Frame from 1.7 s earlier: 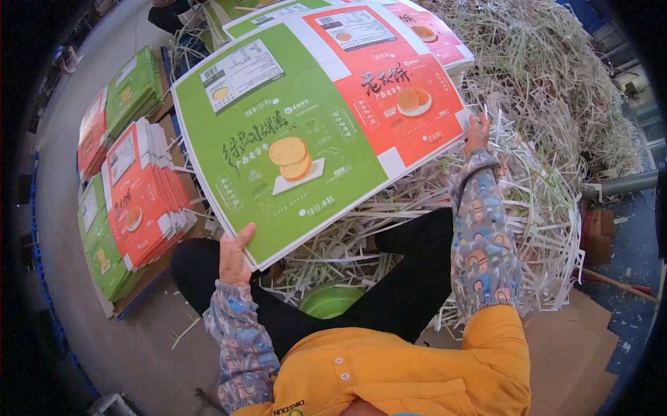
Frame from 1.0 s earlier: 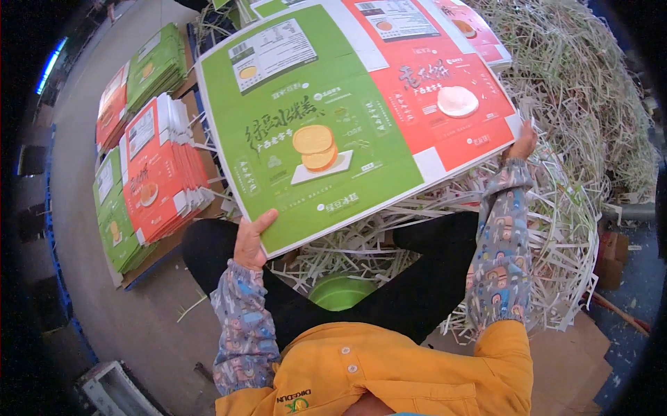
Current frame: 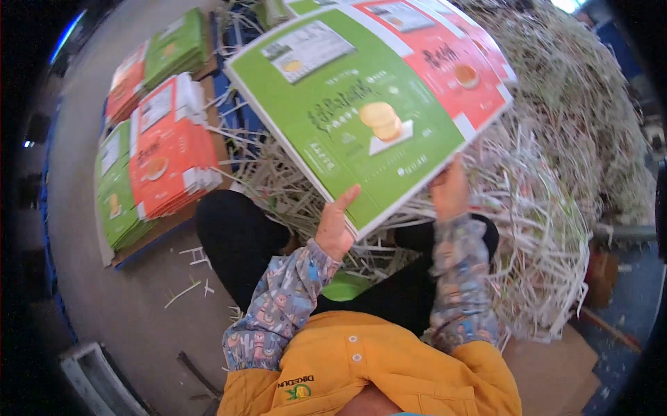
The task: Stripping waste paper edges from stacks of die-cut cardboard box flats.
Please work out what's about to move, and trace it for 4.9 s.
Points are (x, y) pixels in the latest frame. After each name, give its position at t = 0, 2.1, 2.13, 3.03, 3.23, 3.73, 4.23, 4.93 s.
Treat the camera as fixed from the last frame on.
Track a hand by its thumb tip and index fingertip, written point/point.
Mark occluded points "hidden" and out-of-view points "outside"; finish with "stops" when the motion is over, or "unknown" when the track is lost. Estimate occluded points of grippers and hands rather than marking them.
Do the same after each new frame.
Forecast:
stack of green box flats: (344, 109) (338, 96) (337, 96) (360, 107) (370, 112) (367, 113) (364, 119) (362, 123)
stack of red box flats: (443, 57) (440, 54) (439, 54) (448, 59) (452, 62) (458, 74) (464, 84) (458, 81)
white waste edge strip: hidden hidden hidden (296, 190) (299, 192) (313, 209) (313, 209) hidden
left hand: (359, 191)/(362, 181) (344, 175)/(341, 156) (345, 176)/(342, 157) (310, 234)/(311, 238) (284, 238)/(273, 216) (392, 240)/(390, 220) (366, 241)/(363, 238) (373, 227)/(372, 227)
right hand: (448, 158)/(443, 150) (423, 183)/(425, 178) (420, 184)/(422, 178) (428, 159)/(420, 153) (443, 165)/(434, 156) (431, 166)/(423, 158) (425, 168)/(420, 160) (432, 170)/(425, 163)

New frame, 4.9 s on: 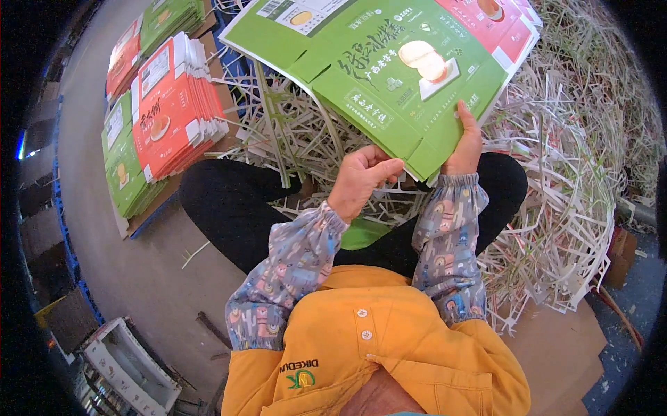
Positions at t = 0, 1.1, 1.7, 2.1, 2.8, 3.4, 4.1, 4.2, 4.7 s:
stack of green box flats: (380, 52) (384, 53) (380, 56) (391, 57) (397, 60) (393, 61) (379, 55) (379, 51) (404, 60)
stack of red box flats: (485, 10) outside outside outside outside outside stops
left hand: (397, 165)/(397, 166) (296, 176)/(291, 172) (314, 93)/(317, 83) (253, 123)/(250, 127) (251, 63)/(258, 62) (235, 41)/(239, 43) (226, 32)/(230, 36) (221, 32)/(230, 34) (219, 44)/(211, 54)
right hand: (463, 105)/(454, 98) (471, 108)/(461, 101) (468, 110)/(458, 102) (479, 108)/(466, 100) (482, 112)/(468, 103) (481, 114)/(462, 108) (478, 114)/(465, 110) (480, 114)/(463, 108) (494, 115)/(466, 105)

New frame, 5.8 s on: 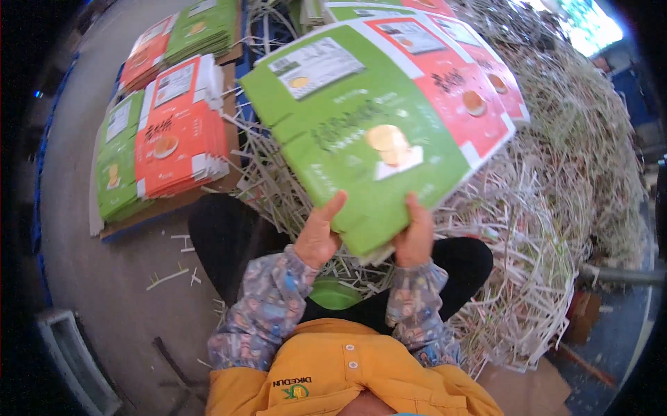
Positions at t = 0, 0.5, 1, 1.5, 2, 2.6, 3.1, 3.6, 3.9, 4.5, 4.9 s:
stack of green box flats: (352, 130) (341, 125) (333, 115) (334, 103) (328, 100) (315, 98) (308, 106) (308, 104) (305, 106) (298, 100) (195, 148)
stack of red box flats: (450, 83) (453, 86) (462, 82) (456, 92) (464, 70) (451, 73) (439, 84) (432, 74) stops
thin red and green waste strip: hidden hidden hidden hidden hidden hidden hidden (406, 108) (432, 117) hidden hidden
left hand: (334, 190)/(347, 182) (319, 187)/(318, 172) (320, 177)/(319, 162) (290, 159)/(292, 146) (275, 155)/(279, 142) (267, 156)/(269, 143) (247, 156)/(253, 145) (249, 156)/(254, 144) (244, 155)/(250, 144) (235, 155)/(239, 139) (139, 196)/(139, 175)
right hand: (426, 195)/(414, 187) (485, 160)/(469, 153) (469, 141)/(467, 138) (471, 148)/(473, 143) (475, 141)/(471, 133) (462, 143)/(464, 136) (459, 158)/(463, 157) (417, 131)/(412, 134) (459, 129)/(456, 131) (368, 66)/(369, 51) (368, 68)/(367, 53)

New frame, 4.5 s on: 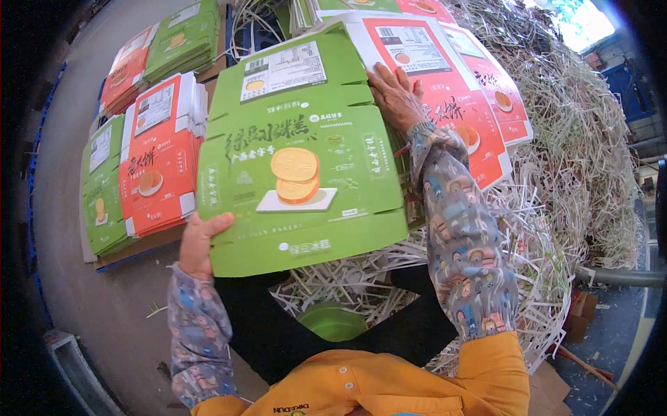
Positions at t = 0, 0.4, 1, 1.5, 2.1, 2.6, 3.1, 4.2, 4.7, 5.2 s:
stack of green box flats: (292, 144) (181, 204) (236, 266) (443, 219) (499, 221) (477, 181) (411, 201) (188, 300) (42, 232) (104, 190)
left hand: (227, 217)/(229, 191) (131, 267)/(125, 238) (170, 342)/(148, 255) (379, 244)/(374, 224) (428, 238)/(444, 233) (393, 201)/(392, 186) (309, 251)/(327, 245) (197, 314)/(187, 283) unknown
right hand: (369, 91)/(370, 72) (369, 93)/(367, 74) (484, 160)/(438, 152) (501, 235)/(496, 221) (565, 203)/(569, 163) (553, 192)/(556, 164) (465, 208)/(465, 192) (333, 290)/(359, 247) (53, 257)/(43, 212) (292, 211)/(291, 211)

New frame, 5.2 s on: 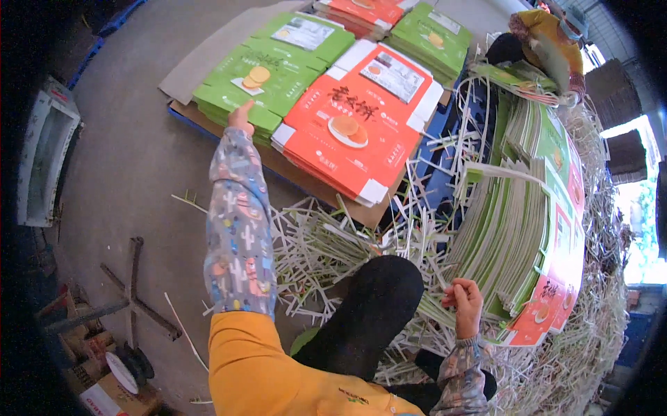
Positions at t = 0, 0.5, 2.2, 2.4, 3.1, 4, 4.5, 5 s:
left hand: (248, 101)/(243, 102) (250, 113)/(231, 114) (298, 93)/(291, 87) (304, 91)/(294, 87) (295, 85)/(290, 85) (298, 88)/(294, 89) (257, 93)/(256, 98) (262, 225)/(260, 232)
right hand: (461, 286)/(456, 283) (457, 307)/(454, 303) (436, 346)/(435, 344) (432, 345)/(430, 343) (429, 344)/(427, 342) (371, 177)/(382, 154) (366, 180)/(376, 157) (465, 299)/(462, 294)

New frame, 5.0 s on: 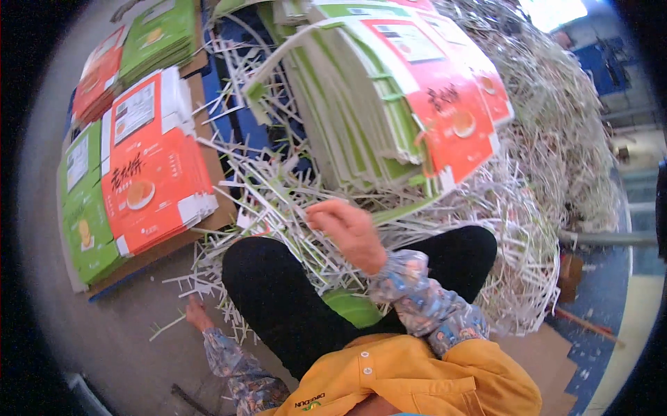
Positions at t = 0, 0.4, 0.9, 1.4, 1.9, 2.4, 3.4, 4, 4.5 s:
stack of red box flats: (440, 96) (440, 96) (422, 108) (419, 105) (411, 108) (418, 112) (442, 112) (426, 103) (428, 109)
bunch of red and white waste edge strips: hidden hidden hidden hidden hidden hidden (469, 230) (459, 213) (470, 234)
left hand: (190, 298)/(196, 302) (168, 200)/(166, 189) (384, 176)/(360, 170) (379, 178)/(352, 160) (395, 182)/(382, 180) (410, 189)/(403, 188) (440, 171)/(437, 165) (417, 171)/(414, 163) (420, 179)/(415, 169)
right hand: (321, 218)/(315, 215) (470, 183)/(463, 182) (419, 196)/(410, 190) (484, 186)/(484, 186) (477, 176)/(469, 180) (496, 181)/(489, 178) (498, 207)/(492, 212) (484, 193)/(481, 190) (501, 175)/(495, 175)

